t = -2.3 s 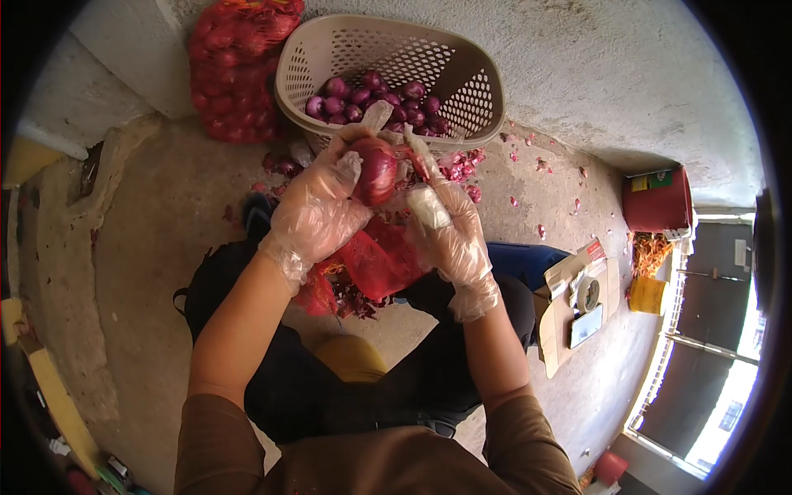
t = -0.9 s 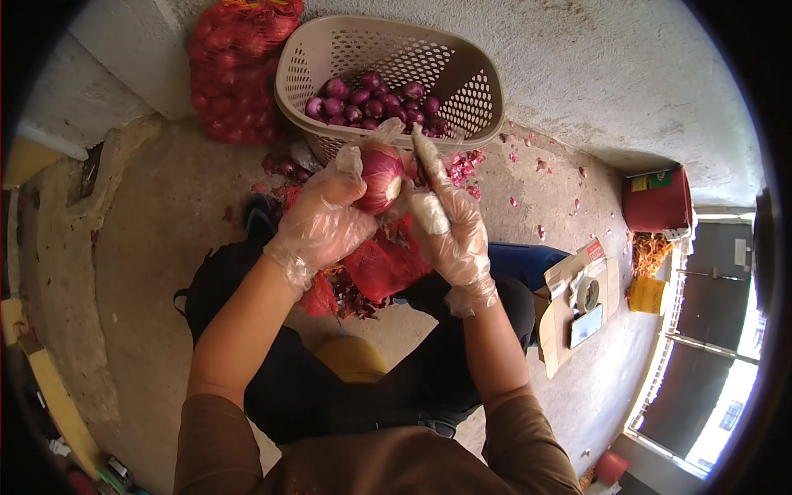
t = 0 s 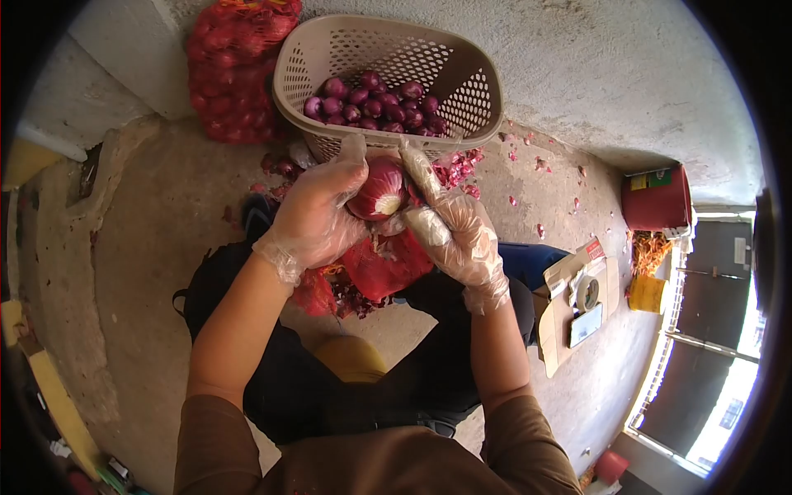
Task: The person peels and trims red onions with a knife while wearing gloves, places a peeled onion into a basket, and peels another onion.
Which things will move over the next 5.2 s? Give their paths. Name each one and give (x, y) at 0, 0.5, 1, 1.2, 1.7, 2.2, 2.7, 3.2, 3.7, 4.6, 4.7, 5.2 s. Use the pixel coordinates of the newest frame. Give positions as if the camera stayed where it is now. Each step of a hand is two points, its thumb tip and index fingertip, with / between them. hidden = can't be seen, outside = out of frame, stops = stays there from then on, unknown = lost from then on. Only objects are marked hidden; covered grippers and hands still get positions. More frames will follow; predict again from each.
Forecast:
large red onion: (379, 187) (388, 175) (385, 177) (382, 168) (381, 167) (369, 180) (380, 182) (365, 148) (379, 160) (379, 158) (373, 153) (371, 169)
small blue-handled knife: (412, 193) (438, 171) (417, 188) (419, 183) (450, 166) (410, 198) (418, 176) (429, 187) (412, 187) (446, 165) (441, 175) (417, 194)
left hand: (357, 163)/(395, 148) (377, 184)/(391, 133) (374, 193)/(383, 135) (380, 190)/(384, 130) (367, 190)/(393, 124) (377, 190)/(393, 131) (376, 191)/(384, 145) (360, 172)/(366, 114) (357, 169)/(389, 132) (361, 162)/(384, 114) (365, 166)/(376, 112) (381, 206)/(390, 126)
right hand: (409, 215)/(409, 154) (434, 193)/(436, 136) (421, 220)/(407, 168) (421, 206)/(412, 154) (441, 189)/(444, 134) (406, 228)/(400, 162) (418, 199)/(412, 156) (420, 214)/(423, 144) (392, 218)/(414, 144) (435, 181)/(443, 131) (429, 191)/(445, 126) (420, 215)/(419, 147)

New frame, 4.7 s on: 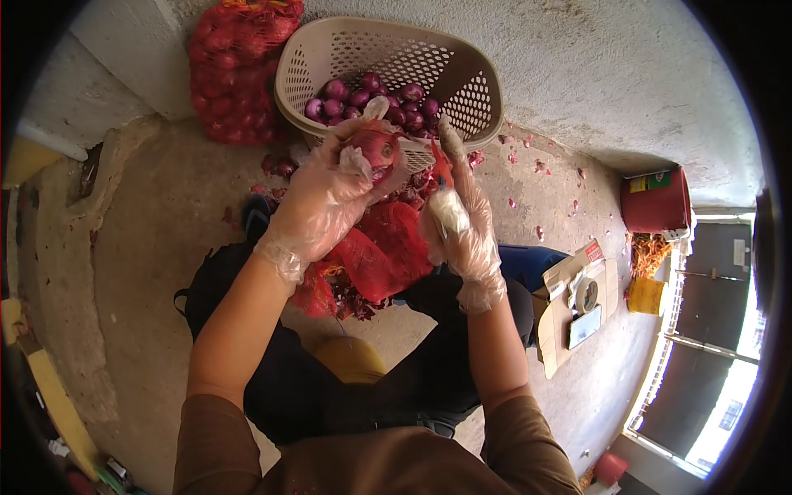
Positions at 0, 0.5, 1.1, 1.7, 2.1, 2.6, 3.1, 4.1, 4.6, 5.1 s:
large red onion: (375, 155) (373, 171) (370, 159) (376, 164) (377, 162) (378, 161) (370, 155) (385, 157) stops
small blue-handled knife: (442, 177) (418, 196) (458, 157) (413, 183) (417, 175) (433, 188) (420, 177) (440, 168) (412, 198) (448, 168)
left hand: (368, 168)/(379, 115) (383, 208)/(392, 128) (375, 182)/(376, 118) (400, 192)/(387, 126) (394, 183)/(385, 121) (393, 183)/(387, 117) (386, 178)/(378, 111) (373, 158)/(374, 113) (369, 157)/(376, 122) (367, 145)/(388, 123)
right hand: (430, 192)/(446, 129) (421, 216)/(421, 149) (444, 179)/(453, 128) (409, 212)/(413, 152) (412, 200)/(415, 148) (424, 208)/(434, 137) (414, 200)/(419, 144) (434, 185)/(440, 133) (395, 222)/(425, 138) (429, 190)/(437, 145)

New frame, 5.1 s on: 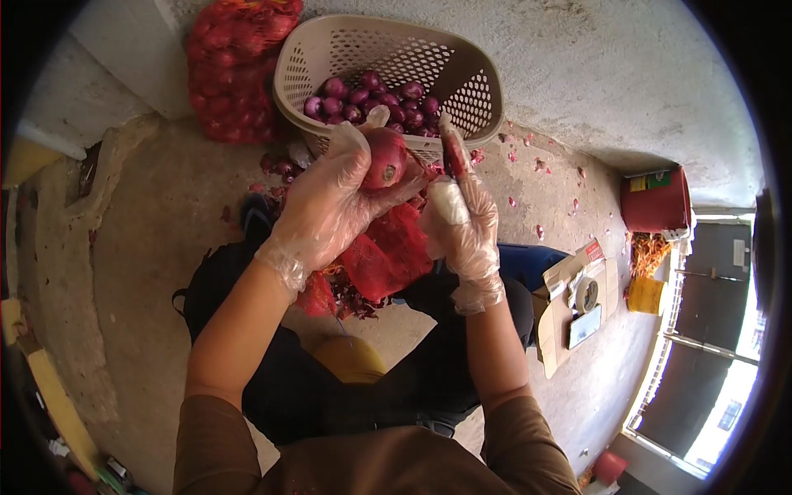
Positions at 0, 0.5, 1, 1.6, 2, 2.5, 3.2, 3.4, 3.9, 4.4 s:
large red onion: (381, 158) (377, 167) (375, 184) (371, 182) (371, 182) (371, 182) (375, 181) (377, 185) (377, 185) (381, 177)
small blue-handled knife: (448, 167) (409, 205) (405, 206) (409, 205) (405, 204) (404, 202) (433, 194) (419, 200) (407, 196) (444, 172)
left hand: (366, 144)/(387, 122) (334, 133)/(394, 130) (356, 142)/(400, 147) (341, 135)/(394, 139) (344, 137)/(394, 137) (347, 132)/(390, 141) (348, 136)/(400, 150) (356, 144)/(402, 152) (362, 142)/(402, 150) (351, 147)/(398, 149)
right hand: (429, 189)/(438, 143) (387, 228)/(424, 138) (389, 232)/(400, 154) (396, 227)/(411, 150) (393, 229)/(394, 163) (389, 226)/(391, 163) (413, 208)/(433, 135) (402, 221)/(421, 142) (395, 215)/(398, 153) (433, 191)/(437, 141)

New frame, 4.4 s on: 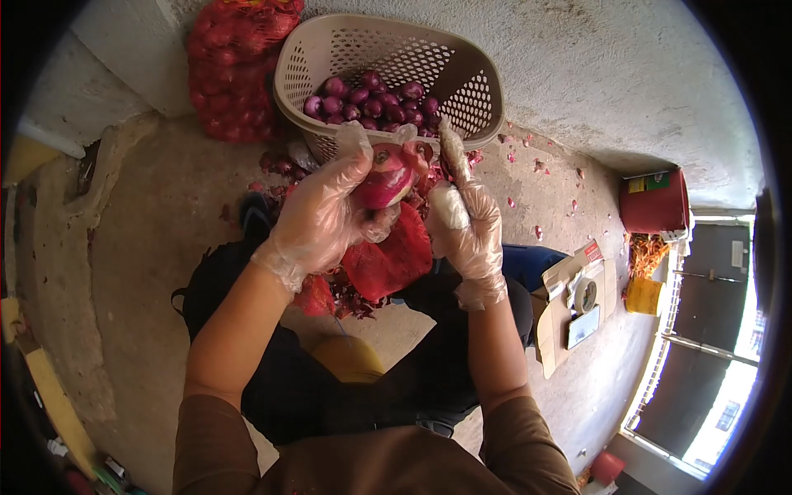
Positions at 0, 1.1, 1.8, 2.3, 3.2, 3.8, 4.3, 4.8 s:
large red onion: (384, 177) (381, 162) (377, 163) (377, 172) (383, 169) (381, 162) (375, 163) (373, 167)
small blue-handled knife: (445, 172) (446, 195) (423, 194) (413, 201) (424, 182) (420, 196) (426, 203) (413, 214)
left hand: (354, 147)/(400, 148) (393, 194)/(393, 113) (398, 195)/(391, 108) (395, 200)/(404, 124) (393, 209)/(400, 126) (389, 200)/(395, 119) (371, 187)/(388, 116) (368, 172)/(388, 133)
right hand: (435, 191)/(439, 141) (432, 204)/(439, 136) (410, 218)/(427, 142) (403, 223)/(413, 148) (414, 206)/(426, 142) (408, 219)/(423, 137) (422, 227)/(416, 156) (416, 233)/(401, 171)

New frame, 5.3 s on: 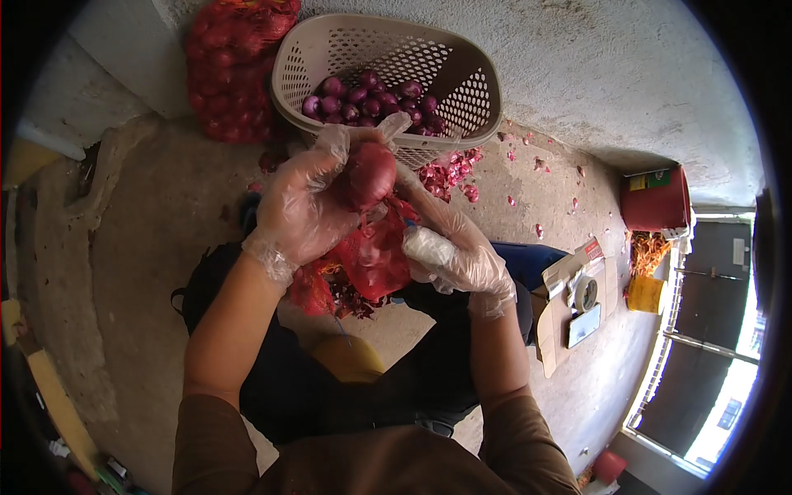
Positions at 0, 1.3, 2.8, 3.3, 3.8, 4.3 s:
large red onion: (369, 174) (374, 159) (373, 164) (379, 161) (367, 159) (366, 171)
small blue-handled knife: (406, 219) (415, 197) (411, 190) (441, 175) (428, 188) (417, 199)
left hand: (333, 152)/(377, 135) (376, 173)/(364, 115) (385, 181)/(369, 118) (362, 167)/(362, 115) (343, 154)/(364, 131) (325, 128)/(382, 137)
right hand: (409, 240)/(389, 188) (394, 219)/(421, 132) (398, 216)/(412, 143) (425, 195)/(443, 132) (412, 203)/(438, 135) (400, 225)/(429, 136)

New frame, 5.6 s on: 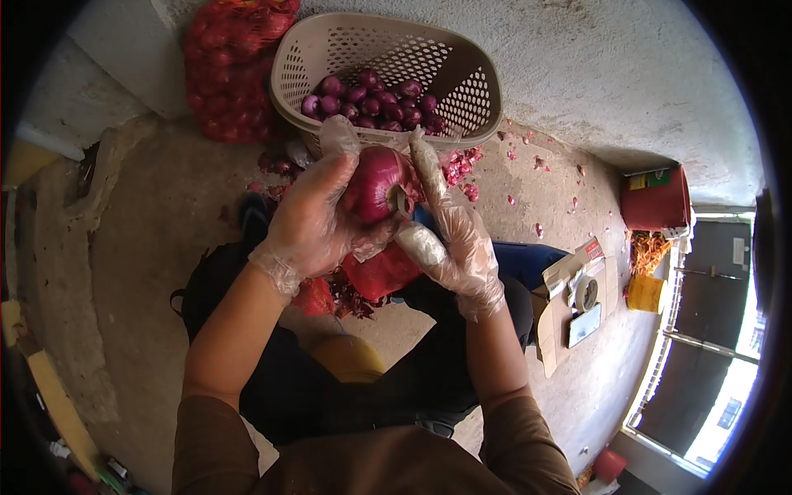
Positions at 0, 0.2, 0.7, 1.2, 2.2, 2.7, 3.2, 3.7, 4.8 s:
large red onion: (376, 184) (376, 185) (383, 188) (390, 171) (369, 168) (377, 173) (379, 175) (378, 172) (354, 145)
small blue-handled knife: (417, 208) (415, 207) (423, 192) (449, 177) (457, 168) (423, 198) (423, 183) (442, 171) (426, 190)
left hand: (332, 140)/(396, 162) (338, 140)/(395, 157) (343, 141)/(397, 151) (361, 153)/(402, 148) (382, 195)/(381, 119) (403, 209)/(395, 131) (409, 217)/(398, 138) (396, 216)/(387, 133) (317, 117)/(359, 119)
right hand: (398, 228)/(424, 137) (397, 233)/(414, 147) (413, 212)/(422, 145) (435, 195)/(443, 135) (447, 183)/(454, 128) (417, 210)/(427, 140) (416, 207)/(415, 150) (433, 191)/(433, 137) (410, 207)/(433, 137)

